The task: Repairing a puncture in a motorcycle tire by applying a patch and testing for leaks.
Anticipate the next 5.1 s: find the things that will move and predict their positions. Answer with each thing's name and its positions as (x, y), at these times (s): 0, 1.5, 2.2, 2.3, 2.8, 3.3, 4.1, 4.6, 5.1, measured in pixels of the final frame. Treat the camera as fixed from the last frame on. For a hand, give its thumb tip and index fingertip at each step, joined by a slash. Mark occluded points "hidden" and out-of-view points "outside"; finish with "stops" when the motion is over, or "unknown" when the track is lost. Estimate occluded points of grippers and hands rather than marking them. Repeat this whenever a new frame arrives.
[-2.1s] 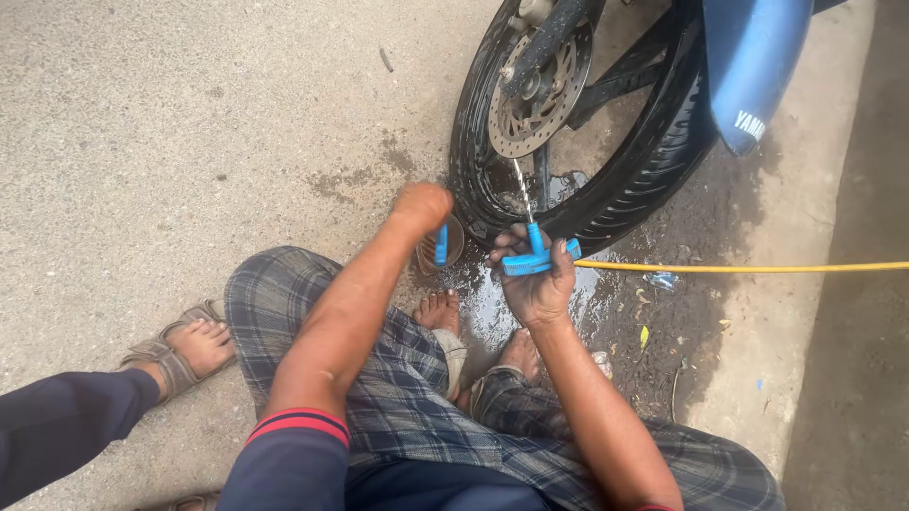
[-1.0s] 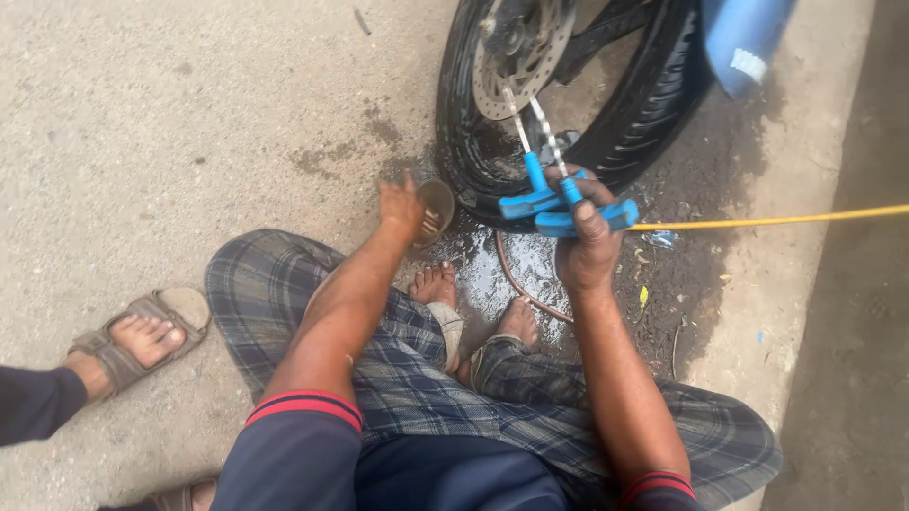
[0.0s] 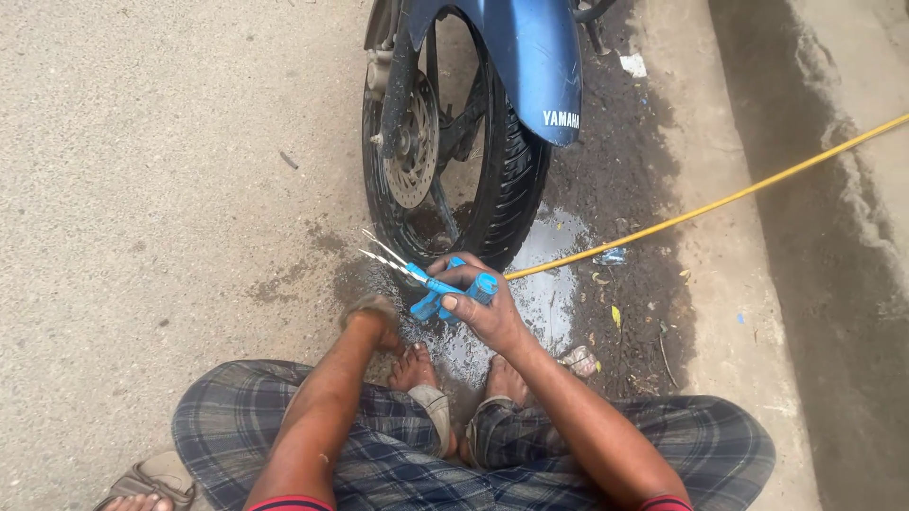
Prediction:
blue T-handle spiral reamer: (439, 287) (523, 219) (530, 215) (530, 210) (557, 206) (575, 207) (569, 208) (615, 445) outside
blue T-handle plug insertion needle: (418, 273) (491, 207) (498, 202) (499, 197) (525, 190) (540, 190) (534, 195) (583, 440) (561, 484)
pack of brown tire plug strips: hidden hidden hidden hidden hidden hidden (383, 305) (396, 274) (414, 263)
left hand: (405, 352)/(385, 333) (404, 331)/(372, 325) (394, 344)/(370, 332) (393, 343)/(368, 329) (383, 345)/(357, 337) (377, 333)/(360, 318) (383, 282)/(383, 289) (397, 241)/(390, 256) (406, 235)/(398, 247)
right hand: (448, 304)/(435, 292) (549, 223)/(539, 206) (556, 219)/(547, 203) (558, 220)/(548, 202) (585, 215)/(573, 200) (598, 215)/(585, 197) (603, 216)/(590, 206) (663, 461)/(630, 444) outside

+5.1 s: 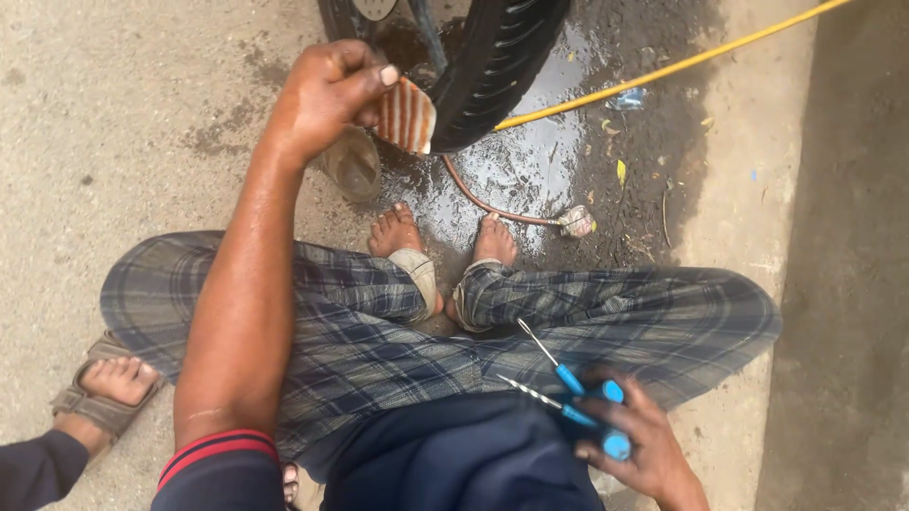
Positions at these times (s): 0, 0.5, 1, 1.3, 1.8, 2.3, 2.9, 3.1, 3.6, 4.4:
blue T-handle spiral reamer: (579, 416) (547, 439) stops
blue T-handle plug insertion needle: (568, 379) (564, 404) stops
pack of brown tire plug strips: (403, 115) (407, 125) (470, 217) (468, 234) (485, 209) (484, 205) (495, 213) (492, 216) (506, 302) (477, 243)
left hand: (391, 71)/(380, 89) (393, 79)/(383, 95) (458, 144)/(463, 165) (471, 161)/(471, 188) (502, 212)/(511, 162) (484, 192)/(484, 187) (487, 228)/(482, 209) (490, 229)/(484, 212) (491, 256)/(511, 271) (493, 224)/(493, 215)
right hand: (582, 459)/(583, 408) (597, 421)/(616, 400) (500, 244)/(494, 196) (500, 249)/(492, 226) (493, 224)/(498, 222) (536, 195)/(522, 202) (497, 238)/(494, 222) (489, 254)/(500, 230) (552, 267)/(519, 251) (523, 217)/(537, 212)

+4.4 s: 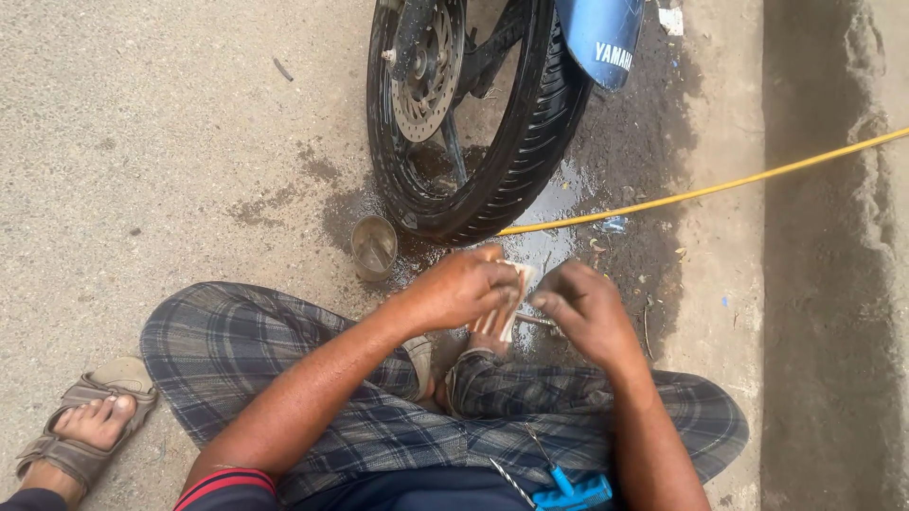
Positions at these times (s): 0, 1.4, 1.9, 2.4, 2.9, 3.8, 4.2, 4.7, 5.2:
blue T-handle plug insertion needle: (562, 483) (562, 483) (562, 483) (562, 483) (515, 303) (459, 352) (453, 358) (467, 354) (482, 350)
pack of brown tire plug strips: (503, 302) hidden hidden (371, 235) stops
single brown tire plug strip: hidden (581, 235) (627, 246) (654, 268) (547, 279) (507, 297) (500, 309) (518, 293) (535, 282)
left hand: (511, 295)/(510, 290) (382, 228)/(362, 222) (419, 234)/(399, 234) (549, 424)/(540, 412) (487, 277)/(485, 279) (504, 316)/(515, 237) (513, 332)/(520, 249) (503, 302)/(512, 285) (529, 306)/(514, 313)
right hand: (537, 290)/(547, 290) (618, 256)/(609, 230) (661, 244)/(652, 243) (669, 242)/(669, 235) (552, 278)/(551, 268) (514, 299)/(511, 297) (504, 307)/(507, 303) (531, 290)/(533, 295) (544, 286)/(542, 283)

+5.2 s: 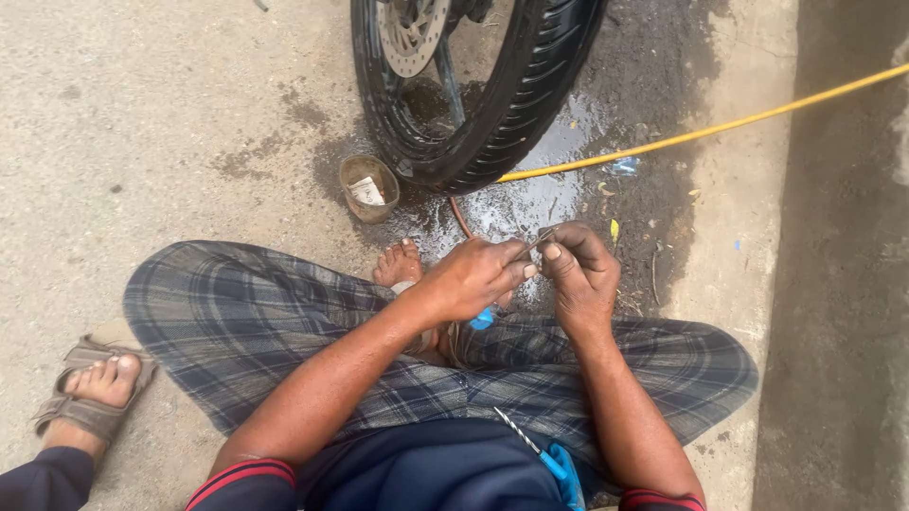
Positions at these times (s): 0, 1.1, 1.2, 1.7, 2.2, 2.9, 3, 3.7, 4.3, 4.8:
blue T-handle plug insertion needle: (483, 312) (481, 327) (481, 333) (483, 337) (474, 332) (481, 336) (481, 334) (469, 323) (472, 343) (472, 331)
single brown tire plug strip: (540, 241) (552, 260) (555, 261) (554, 268) (546, 269) (548, 274) (544, 273) (528, 261) (532, 278) (531, 269)
left hand: (533, 267)/(517, 274) (544, 289)/(525, 291) (547, 294)/(529, 297) (553, 301)/(539, 297) (545, 296)/(529, 292) (546, 299)/(529, 284) (537, 291)/(522, 275) (523, 284)/(514, 260) (532, 297)/(524, 278) (508, 290)/(509, 263)
right hand: (550, 245)/(548, 242) (568, 256)/(564, 259) (573, 260)/(568, 259) (574, 269)/(568, 262) (559, 272)/(557, 267) (558, 278)/(556, 274) (551, 277)/(551, 270) (531, 268)/(542, 237) (542, 277)/(541, 275) (537, 265)/(541, 272)

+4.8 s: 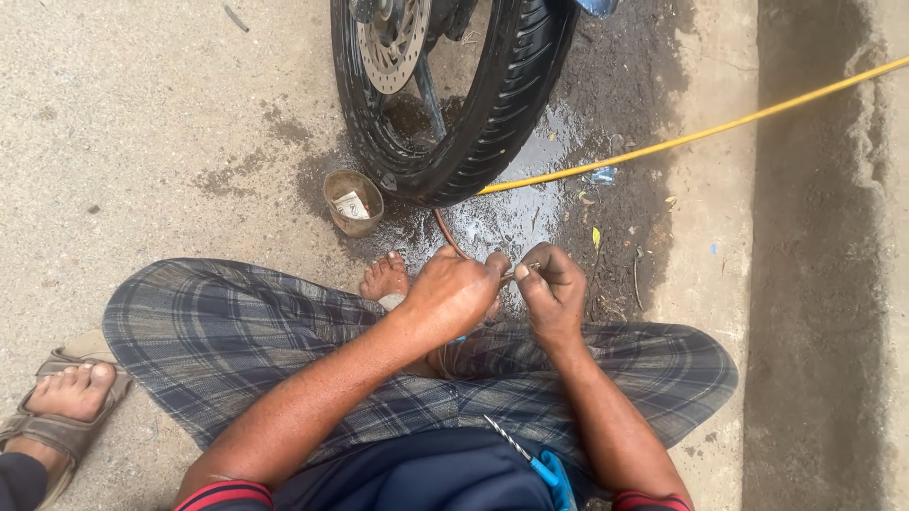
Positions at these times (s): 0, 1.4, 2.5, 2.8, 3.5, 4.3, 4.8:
blue T-handle plug insertion needle: (459, 338) (423, 346) (441, 350) (436, 358) (424, 339) (423, 314) (438, 317)
single brown tire plug strip: (516, 274) (494, 294) hidden hidden (501, 283) (465, 231) (470, 228)
left hand: (493, 295)/(494, 269) (485, 318)/(487, 307) (499, 311)/(507, 290) (491, 314)/(490, 297) (494, 310)/(502, 295) (483, 263)/(491, 265) (487, 251)/(498, 253)
right hand: (521, 269)/(525, 276) (499, 299)/(509, 288) (494, 325)/(527, 265) (498, 318)/(506, 304) (507, 240)/(507, 192) (500, 248)/(493, 234) (508, 242)/(505, 227)

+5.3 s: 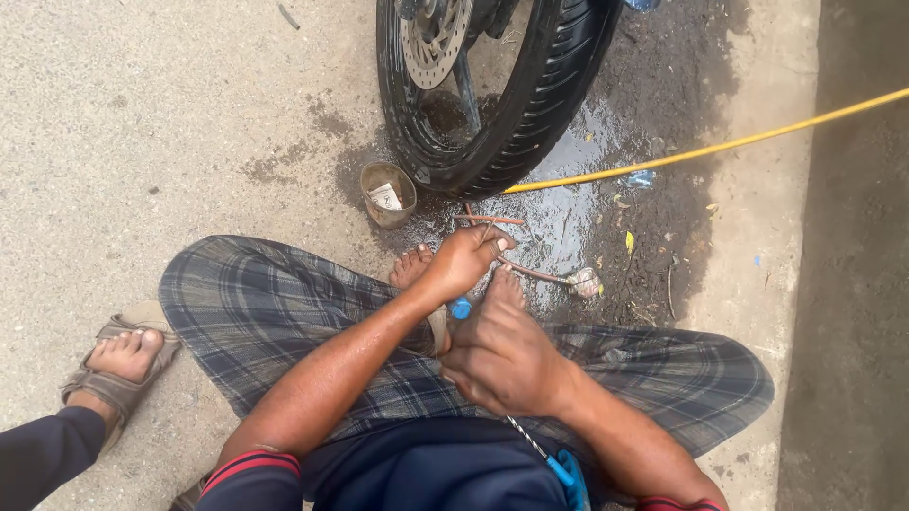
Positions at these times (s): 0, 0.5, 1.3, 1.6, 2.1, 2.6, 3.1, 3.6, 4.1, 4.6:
blue T-handle plug insertion needle: (462, 302) (458, 315) (474, 318) (476, 319) (477, 317) (509, 267) (530, 244) (571, 239) (550, 233) (552, 237)
single brown tire plug strip: (489, 219) (500, 233) (503, 231) (507, 232) (509, 230) (535, 182) (531, 169) (580, 165) (536, 171) (540, 174)
left hand: (505, 245)/(508, 245) (516, 266)/(528, 263) (524, 258)/(539, 255) (526, 260)/(542, 255) (528, 257)/(542, 253) (557, 209)/(570, 214) (559, 186)/(570, 159) (549, 221)/(536, 212) (541, 200)/(518, 186) (504, 131)/(489, 127)
right hand: (458, 356)/(461, 346) (538, 246)/(529, 241) (555, 243)/(541, 240) (560, 241)/(545, 239) (563, 240)/(552, 240) (590, 234)/(591, 208) (500, 288)/(539, 242) (576, 269)/(583, 250) (532, 261)/(548, 247) (534, 257)/(565, 220)

